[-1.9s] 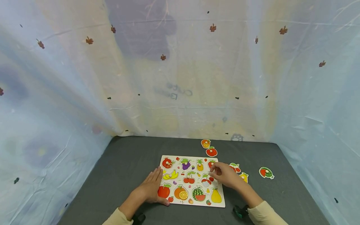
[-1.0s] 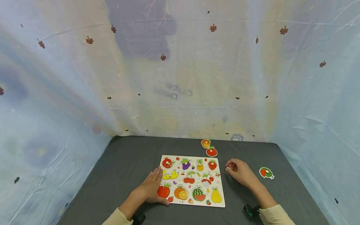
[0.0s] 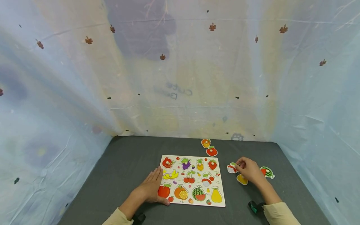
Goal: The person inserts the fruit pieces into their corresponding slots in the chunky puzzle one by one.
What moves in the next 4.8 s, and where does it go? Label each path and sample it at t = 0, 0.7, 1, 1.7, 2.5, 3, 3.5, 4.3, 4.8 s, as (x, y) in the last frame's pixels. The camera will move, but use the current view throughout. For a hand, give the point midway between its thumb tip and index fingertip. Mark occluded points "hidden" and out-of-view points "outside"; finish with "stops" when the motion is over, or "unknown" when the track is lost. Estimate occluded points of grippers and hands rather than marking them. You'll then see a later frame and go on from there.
red and white lychee puzzle piece: (233, 168) (233, 168) (233, 168) (231, 166) (225, 167) (221, 168) (217, 170) (211, 176) (207, 179)
right hand: (234, 167) (234, 169) (234, 169) (232, 167) (225, 167) (221, 168) (217, 170) (211, 175) (208, 177)

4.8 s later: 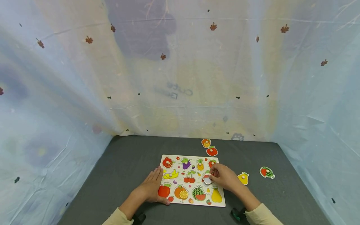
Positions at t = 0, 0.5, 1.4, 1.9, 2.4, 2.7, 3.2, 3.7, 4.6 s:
right hand: (208, 177) (207, 179) (206, 179) (205, 180) (206, 180) (206, 180) (206, 180) (208, 176) (210, 152)

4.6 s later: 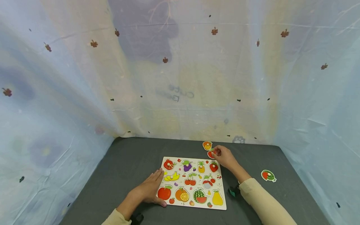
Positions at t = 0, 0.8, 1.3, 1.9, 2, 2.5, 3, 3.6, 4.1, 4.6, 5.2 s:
red apple puzzle piece: (212, 154) (212, 155) (212, 154) (210, 154) (209, 154) (203, 158) (195, 164) (186, 170) (179, 177) (174, 184) (168, 190)
right hand: (211, 154) (211, 154) (211, 155) (210, 154) (209, 154) (202, 159) (194, 165) (184, 171) (177, 179) (171, 185) (166, 190)

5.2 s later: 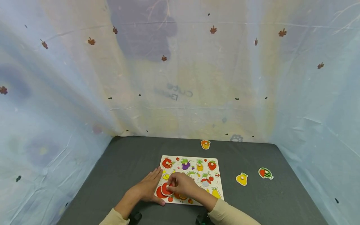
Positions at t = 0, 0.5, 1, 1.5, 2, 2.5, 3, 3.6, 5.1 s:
right hand: (165, 189) (163, 191) (161, 192) (160, 192) (160, 192) (163, 191) (169, 182) (181, 169) (204, 147)

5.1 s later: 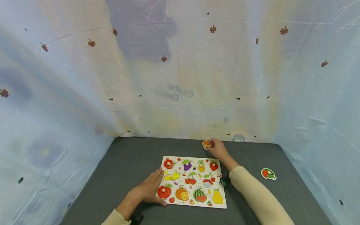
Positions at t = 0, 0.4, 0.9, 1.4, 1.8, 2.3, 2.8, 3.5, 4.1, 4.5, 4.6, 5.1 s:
orange fruit puzzle piece: (206, 144) (206, 145) (207, 145) (205, 147) (202, 146) (199, 149) (196, 152) (192, 159) (190, 165) (189, 169) (189, 170) (187, 175)
right hand: (205, 147) (206, 145) (206, 145) (204, 147) (202, 147) (199, 149) (195, 153) (191, 160) (189, 167) (188, 170) (187, 171) (186, 176)

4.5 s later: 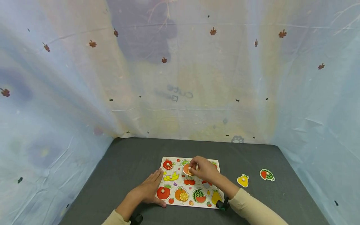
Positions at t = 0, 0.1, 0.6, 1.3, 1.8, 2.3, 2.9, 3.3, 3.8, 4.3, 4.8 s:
orange fruit puzzle piece: (188, 169) (188, 170) (187, 176) (183, 186) (181, 191) stops
right hand: (187, 170) (187, 171) (185, 177) (181, 187) (179, 192) (179, 195) (179, 195) (180, 196) (184, 196) (189, 192) (198, 187)

